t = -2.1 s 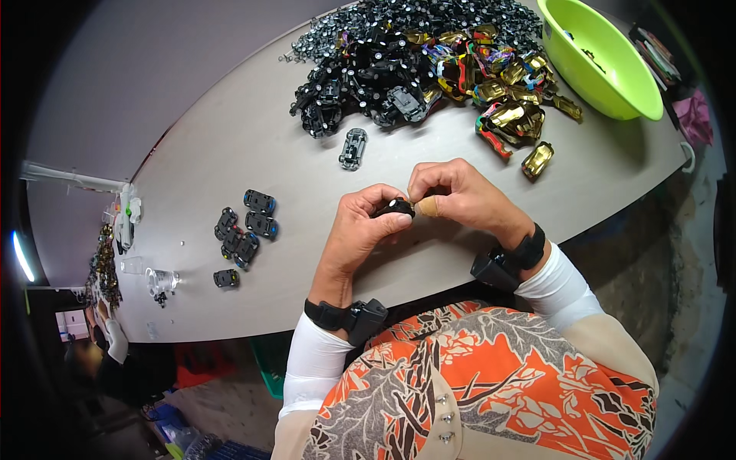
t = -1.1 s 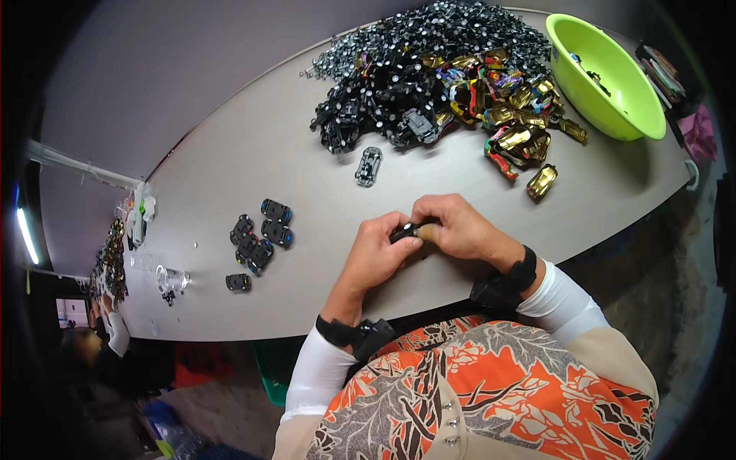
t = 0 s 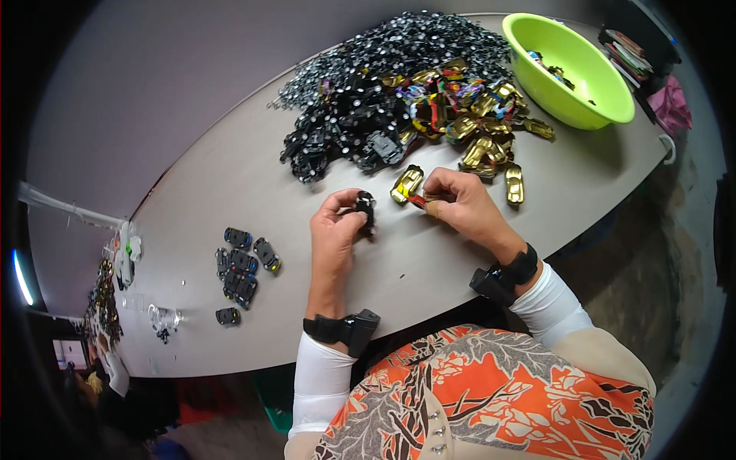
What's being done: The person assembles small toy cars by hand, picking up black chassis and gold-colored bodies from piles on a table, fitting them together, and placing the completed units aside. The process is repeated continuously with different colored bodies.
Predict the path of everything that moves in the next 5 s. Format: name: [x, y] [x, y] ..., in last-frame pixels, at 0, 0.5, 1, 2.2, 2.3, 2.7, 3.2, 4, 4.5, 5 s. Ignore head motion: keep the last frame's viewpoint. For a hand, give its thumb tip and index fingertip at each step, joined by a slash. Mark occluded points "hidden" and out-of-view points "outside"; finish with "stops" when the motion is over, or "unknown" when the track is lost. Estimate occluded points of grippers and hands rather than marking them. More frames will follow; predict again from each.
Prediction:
dark wheeled car chassis: [365, 213] [379, 225] [385, 230] [379, 210] [379, 211] [386, 218] [392, 218] [388, 229] [392, 231] [374, 219]
red and yellow car body with gold interior: [422, 201] [392, 210] [387, 213] [402, 199] [400, 200] [389, 211] [396, 211] [394, 222] [391, 226] [376, 214]
green car body with gold interior: [406, 184] [387, 188] stops
left hand: [363, 216]/[362, 197] [381, 217]/[372, 203] [385, 220]/[382, 207] [374, 213]/[371, 186] [376, 214]/[373, 187] [391, 221]/[384, 191] [394, 218]/[393, 193] [403, 234]/[400, 217] [401, 238]/[400, 227] [377, 215]/[372, 198]
right hand: [429, 205]/[428, 198] [403, 214]/[403, 203] [401, 223]/[399, 201] [403, 208]/[405, 181] [402, 214]/[401, 189] [398, 223]/[390, 195] [403, 223]/[392, 199] [416, 227]/[418, 228] [407, 231]/[407, 226] [415, 215]/[414, 212]

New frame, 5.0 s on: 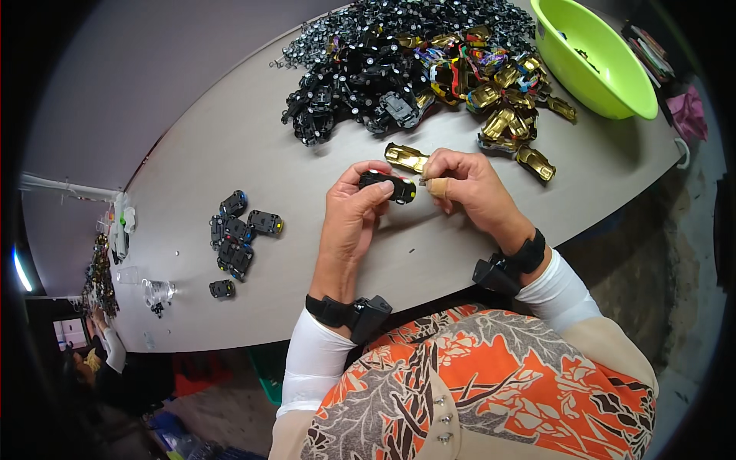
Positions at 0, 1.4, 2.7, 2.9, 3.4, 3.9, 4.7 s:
dark wheeled car chassis: [388, 187] [387, 214] [275, 197] stops
red and yellow car body with gold interior: [389, 182] [388, 209] [275, 197] stops
green car body with gold interior: [406, 158] [406, 158] [419, 177] [412, 186] [401, 177] [409, 178] [425, 166]
black wheeled car chassis: hidden hidden [374, 165] [371, 171] [388, 177] [403, 184] [394, 178]
left hand: [389, 183]/[384, 164] [384, 220]/[385, 209] [386, 176]/[387, 163] [387, 181]/[382, 167] [410, 188]/[404, 169] [398, 179]/[408, 168] [382, 176]/[383, 154]
right hand: [430, 186]/[429, 183] [416, 203]/[410, 197] [439, 187]/[422, 151] [432, 193]/[416, 159] [410, 196]/[412, 167] [416, 191]/[415, 171] [422, 175]/[426, 145]

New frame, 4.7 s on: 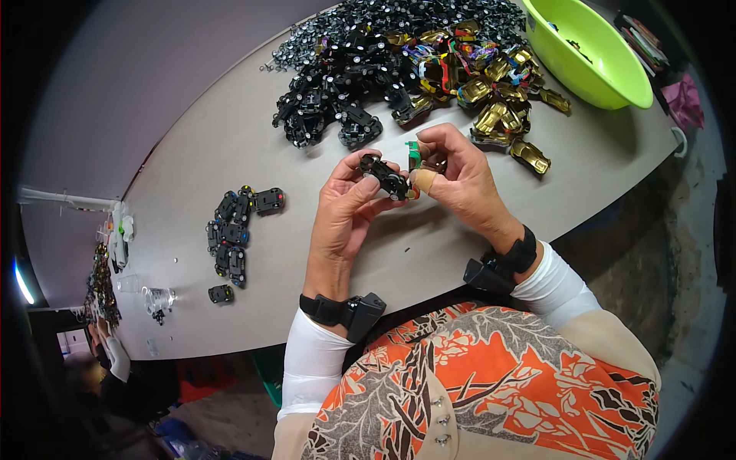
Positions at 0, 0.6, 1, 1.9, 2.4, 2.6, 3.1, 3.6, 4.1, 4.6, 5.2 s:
green car body with gold interior: [414, 164] [400, 174] [397, 180] [399, 191] [396, 196] [396, 195] [388, 190] [397, 187] [394, 196] hidden hidden
black wheeled car chassis: [385, 177] [392, 182] [395, 189] [394, 199] [393, 202] [394, 201] [384, 194] [394, 192] [392, 199] [307, 208] [252, 227]
blue car body with gold interior: hidden hidden hidden hidden hidden hidden hidden hidden hidden [417, 109] [402, 150]
left hand: [373, 175]/[374, 154] [392, 187]/[390, 160] [396, 187]/[396, 163] [407, 209]/[406, 195] [411, 211]/[409, 202] [408, 209]/[409, 200] [387, 183]/[388, 170] [409, 198]/[410, 182] [410, 207]/[404, 196] [316, 212]/[312, 204] [401, 156]/[396, 142]
right hand: [413, 173]/[416, 143] [410, 186]/[408, 162] [405, 193]/[395, 172] [421, 196]/[413, 191] [419, 197]/[411, 195] [415, 197]/[405, 192] [426, 180]/[416, 173] [425, 186]/[420, 181] [418, 196]/[413, 194] [417, 167]/[401, 162] [418, 161]/[420, 151]

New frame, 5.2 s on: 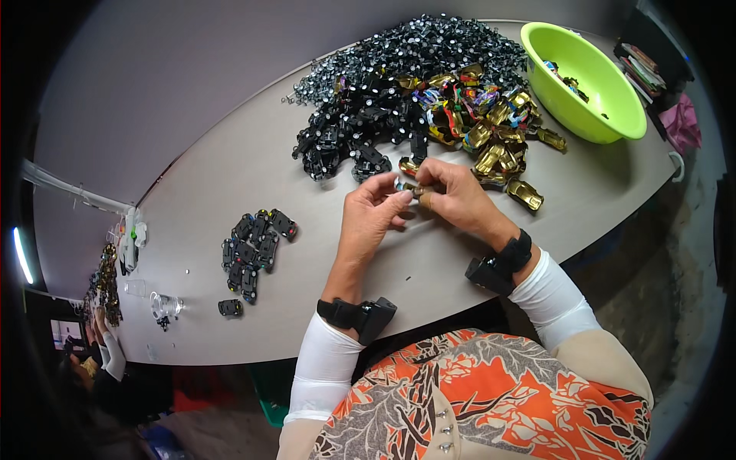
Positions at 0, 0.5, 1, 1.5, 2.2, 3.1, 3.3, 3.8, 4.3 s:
blue car body with gold interior: [408, 187] [416, 207] [399, 188] [414, 193] [398, 177] [391, 183] [403, 190] [408, 210] [415, 198]
red and yellow car body with gold interior: [411, 167] [411, 167] [411, 167] [411, 167] [424, 174] [415, 171] stops
black wheeled car chassis: hidden hidden hidden hidden hidden [376, 196] [377, 207] [393, 210] [386, 208]
left hand: [407, 193]/[403, 180] [403, 212]/[406, 187] [383, 200]/[385, 178] [412, 199]/[410, 190] [369, 169]/[376, 158] [393, 198]/[381, 185] [398, 210]/[389, 196] [388, 211]/[389, 184] [381, 205]/[380, 178]
right hand: [423, 198]/[424, 189] [428, 197]/[428, 190] [436, 176]/[424, 169] [420, 185]/[422, 165] [428, 179]/[428, 178] [419, 187]/[419, 182] [411, 194]/[414, 185] [410, 211]/[404, 192] [416, 199]/[413, 173]

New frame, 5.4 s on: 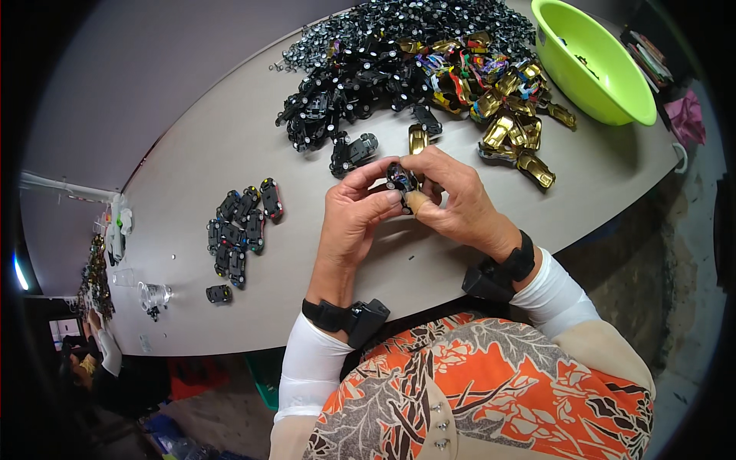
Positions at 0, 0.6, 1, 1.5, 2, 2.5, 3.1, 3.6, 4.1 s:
blue car body with gold interior: [405, 184] [408, 182] [410, 187] [410, 190] [410, 188] [403, 188] [403, 197] [404, 200] [402, 194]
black wheeled car chassis: [399, 187] [403, 187] [405, 189] [405, 194] [405, 194] [400, 195] [402, 205] [402, 205] [401, 199]
left hand: [397, 193]/[394, 159] [401, 190]/[403, 159] [398, 194]/[399, 170] [399, 192]/[403, 170] [400, 192]/[406, 175] [410, 199]/[407, 167] [414, 209]/[416, 197] [416, 212]/[417, 204] [404, 200]/[404, 179]
right hand: [413, 194]/[403, 164] [415, 195]/[406, 169] [415, 201]/[407, 178] [417, 200]/[412, 182] [417, 195]/[412, 180] [419, 192]/[420, 176] [434, 208]/[430, 203] [429, 203]/[425, 200] [429, 200]/[420, 191]

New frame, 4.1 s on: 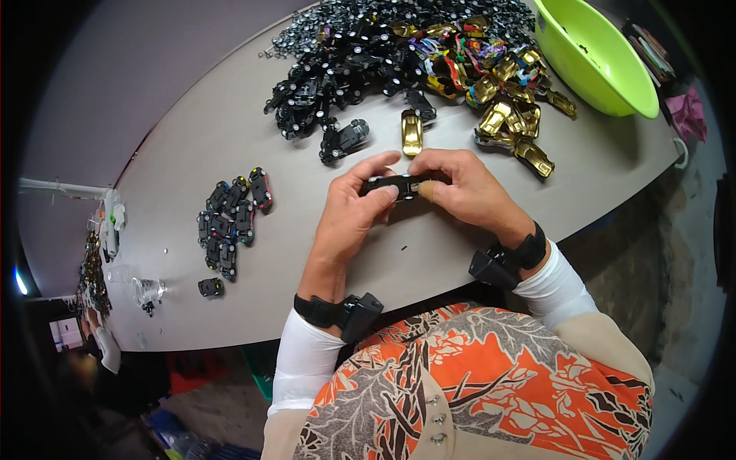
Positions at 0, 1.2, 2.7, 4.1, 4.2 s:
red and yellow car body with gold interior: [412, 132] [412, 132] [404, 156] [413, 159] [413, 158]
black wheeled car chassis: [329, 143] [329, 143] [371, 172] [388, 167] [386, 165]
left hand: [396, 188]/[397, 167] [409, 206]/[414, 195] [377, 165]/[369, 144] [385, 163]/[389, 139] [381, 160]/[388, 138]
right hand: [423, 189]/[414, 179] [420, 202]/[417, 195] [437, 144]/[432, 130] [412, 169]/[405, 145] [414, 166]/[407, 142]

